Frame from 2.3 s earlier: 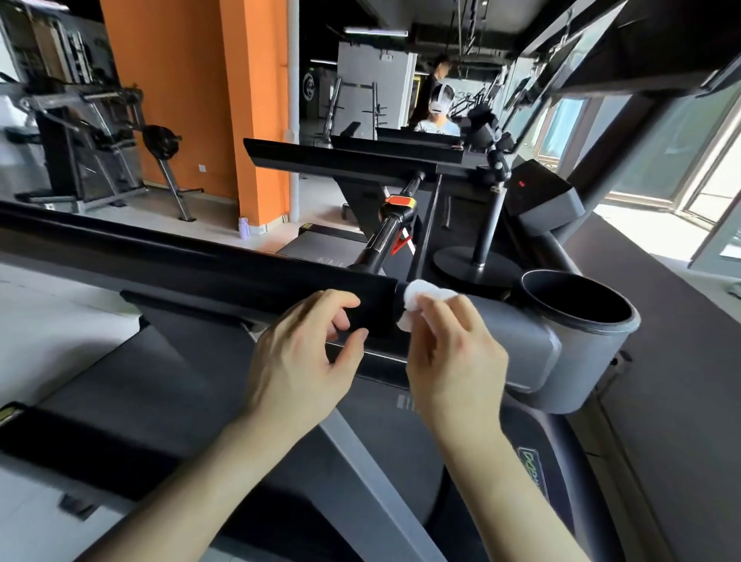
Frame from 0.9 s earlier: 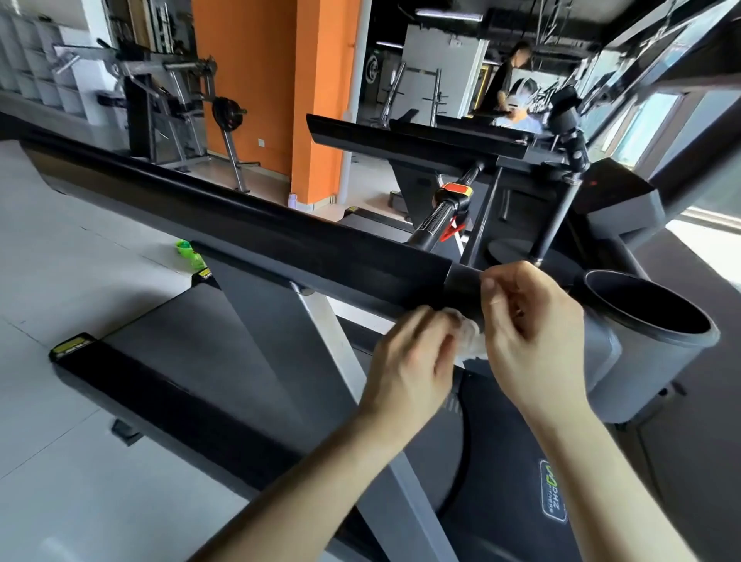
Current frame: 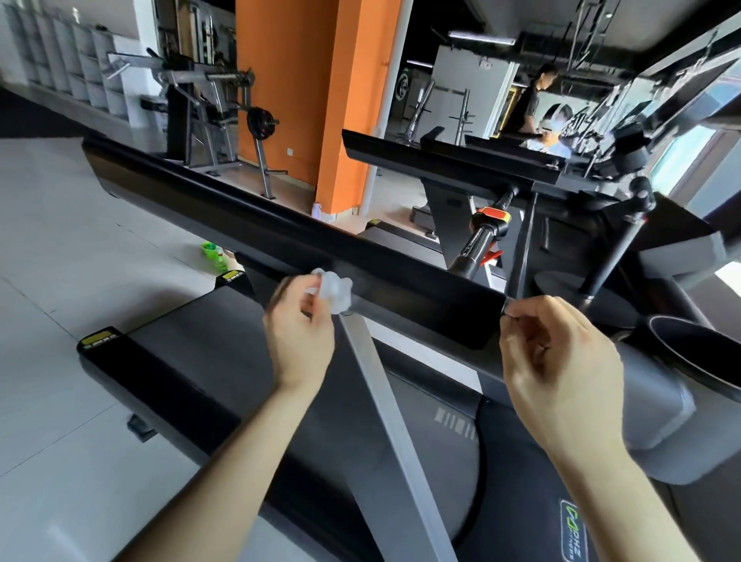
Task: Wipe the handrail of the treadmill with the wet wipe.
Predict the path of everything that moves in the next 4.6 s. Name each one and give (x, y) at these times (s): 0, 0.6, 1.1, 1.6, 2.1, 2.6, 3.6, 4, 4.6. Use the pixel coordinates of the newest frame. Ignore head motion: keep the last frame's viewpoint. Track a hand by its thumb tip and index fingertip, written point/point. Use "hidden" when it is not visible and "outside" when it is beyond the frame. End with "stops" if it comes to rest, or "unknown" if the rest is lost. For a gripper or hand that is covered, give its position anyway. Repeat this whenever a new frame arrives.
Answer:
white wet wipe: (332, 291) (295, 242) (318, 255) (330, 255) (263, 205) (222, 199) (185, 177) (189, 204) (185, 187)
left hand: (319, 287)/(328, 288) (275, 244)/(283, 243) (279, 260)/(285, 245) (227, 243)/(232, 243) (193, 221)/(211, 240) (152, 208)/(167, 218) (111, 186)/(118, 182) (112, 150)/(133, 171) (132, 146)/(141, 176)
right hand: (508, 325)/(508, 323) (394, 308)/(400, 267) (321, 271)/(314, 248) (345, 267)/(327, 255) (283, 218)/(270, 217) (233, 210)/(226, 204) (186, 189)/(181, 184) (190, 207)/(186, 205) (184, 181)/(187, 189)

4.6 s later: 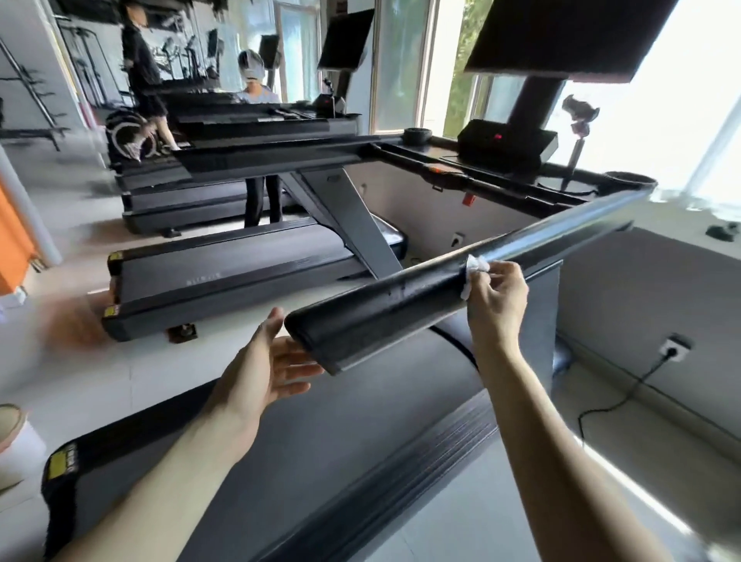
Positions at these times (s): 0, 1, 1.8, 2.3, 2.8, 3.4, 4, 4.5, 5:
white wet wipe: (476, 270) (327, 367) (355, 290) (372, 270) (334, 276) (365, 265) (376, 275) (383, 280) (372, 296)
left hand: (279, 308)/(313, 335) (290, 303)/(320, 341) (349, 285)/(341, 287) (361, 283)/(360, 278) (326, 286)/(320, 282) (365, 271)/(351, 273) (384, 271)/(370, 280) (390, 273)/(379, 289) (374, 295)/(371, 301)
right hand: (478, 265)/(478, 270) (325, 374)/(316, 372) (378, 283)/(368, 269) (414, 285)/(399, 293) (333, 313)/(344, 277) (377, 316)/(355, 316) (381, 325)/(364, 332) (394, 331)/(373, 340) (393, 325)/(373, 336)

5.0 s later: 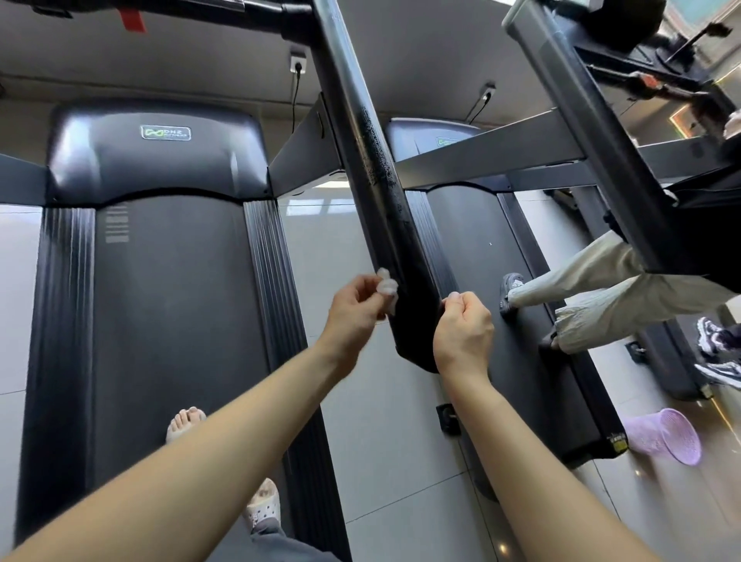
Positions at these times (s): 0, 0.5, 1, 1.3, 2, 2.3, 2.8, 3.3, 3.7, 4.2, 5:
white wet wipe: (387, 287) (381, 299) (375, 287) (386, 325) (385, 285) (401, 267) (403, 218) (398, 231) (388, 224) (375, 243) (364, 245)
left hand: (393, 286)/(393, 291) (385, 298)/(384, 301) (380, 288)/(384, 290) (388, 322)/(394, 329) (394, 282)/(389, 288) (402, 263)/(395, 268) (401, 221)/(393, 224) (397, 231)/(391, 236) (392, 221)/(383, 228) (383, 233)/(374, 246) (368, 239)/(370, 245)
right hand: (459, 294)/(442, 310) (461, 295)/(446, 311) (461, 295)/(445, 311) (461, 295)/(447, 314) (462, 296)/(446, 311) (459, 295)/(444, 311) (459, 294)/(445, 313) (459, 293)/(445, 314) (452, 289)/(453, 310) (445, 265)/(437, 295) (449, 270)/(440, 304)

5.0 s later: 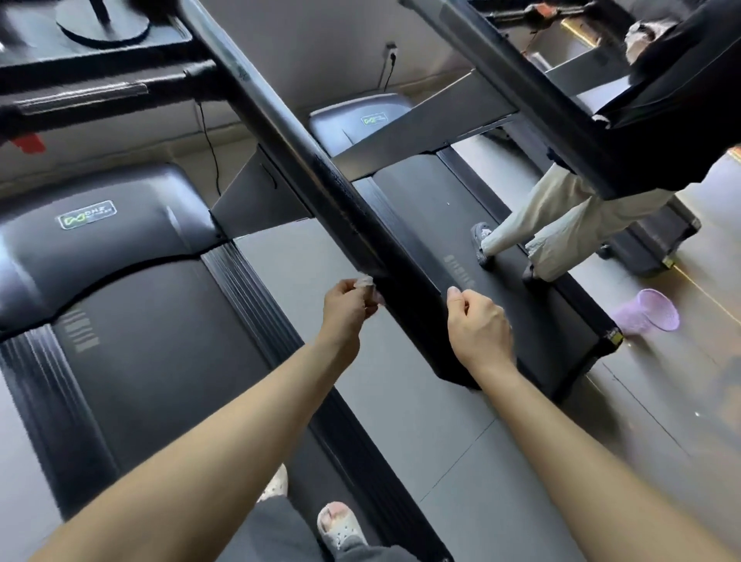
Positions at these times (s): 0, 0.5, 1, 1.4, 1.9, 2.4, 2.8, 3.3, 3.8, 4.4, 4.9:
white wet wipe: (367, 289) (356, 278) (369, 296) (362, 290) (358, 279) (361, 282) (347, 260) (354, 274) (357, 271) (350, 253) (341, 239)
left hand: (368, 282)/(372, 286) (363, 282)/(366, 280) (378, 306)/(383, 302) (370, 302)/(375, 293) (373, 280)/(366, 285) (365, 280)/(362, 281) (355, 259)/(351, 259) (357, 277)/(357, 265) (357, 283)/(358, 270) (355, 258)/(353, 252) (347, 241)/(343, 236)
right hand: (457, 289)/(460, 322) (462, 290)/(467, 324) (463, 289)/(468, 323) (461, 290)/(466, 322) (461, 292)/(466, 321) (436, 267)/(436, 288) stops

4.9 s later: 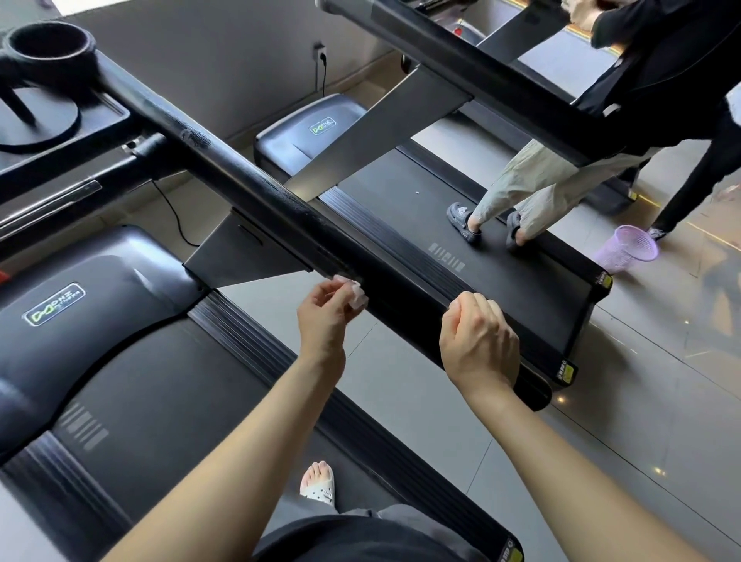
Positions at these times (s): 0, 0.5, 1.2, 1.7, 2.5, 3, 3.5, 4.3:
white wet wipe: (352, 292) (358, 295) (376, 271) (333, 228) (427, 301) (414, 304) (393, 287) (413, 303)
left hand: (358, 293)/(354, 289) (365, 296)/(358, 291) (378, 278)/(386, 278) (344, 231)/(345, 236) (433, 307)/(435, 315) (420, 307)/(422, 314) (400, 292)/(404, 295) (421, 300)/(421, 310)

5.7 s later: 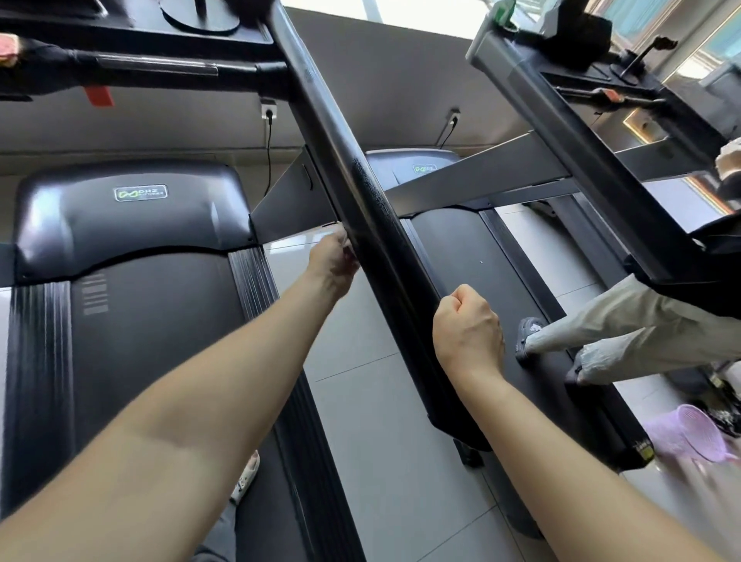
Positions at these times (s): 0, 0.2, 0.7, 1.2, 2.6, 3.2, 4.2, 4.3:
white wet wipe: (344, 236) (380, 317) (356, 254) (414, 392) (350, 236) (331, 195) (333, 198) (327, 193)
left hand: (351, 241)/(351, 239) (389, 336)/(374, 322) (356, 257)/(364, 266) (399, 401)/(418, 402) (349, 232)/(350, 233) (330, 203)/(332, 192) (330, 214)/(333, 197) (324, 203)/(329, 191)
right hand: (460, 303)/(448, 315) (459, 300)/(448, 313) (459, 299)/(449, 313) (461, 301)/(451, 313) (449, 277)/(440, 284) (373, 227)/(399, 227) stops

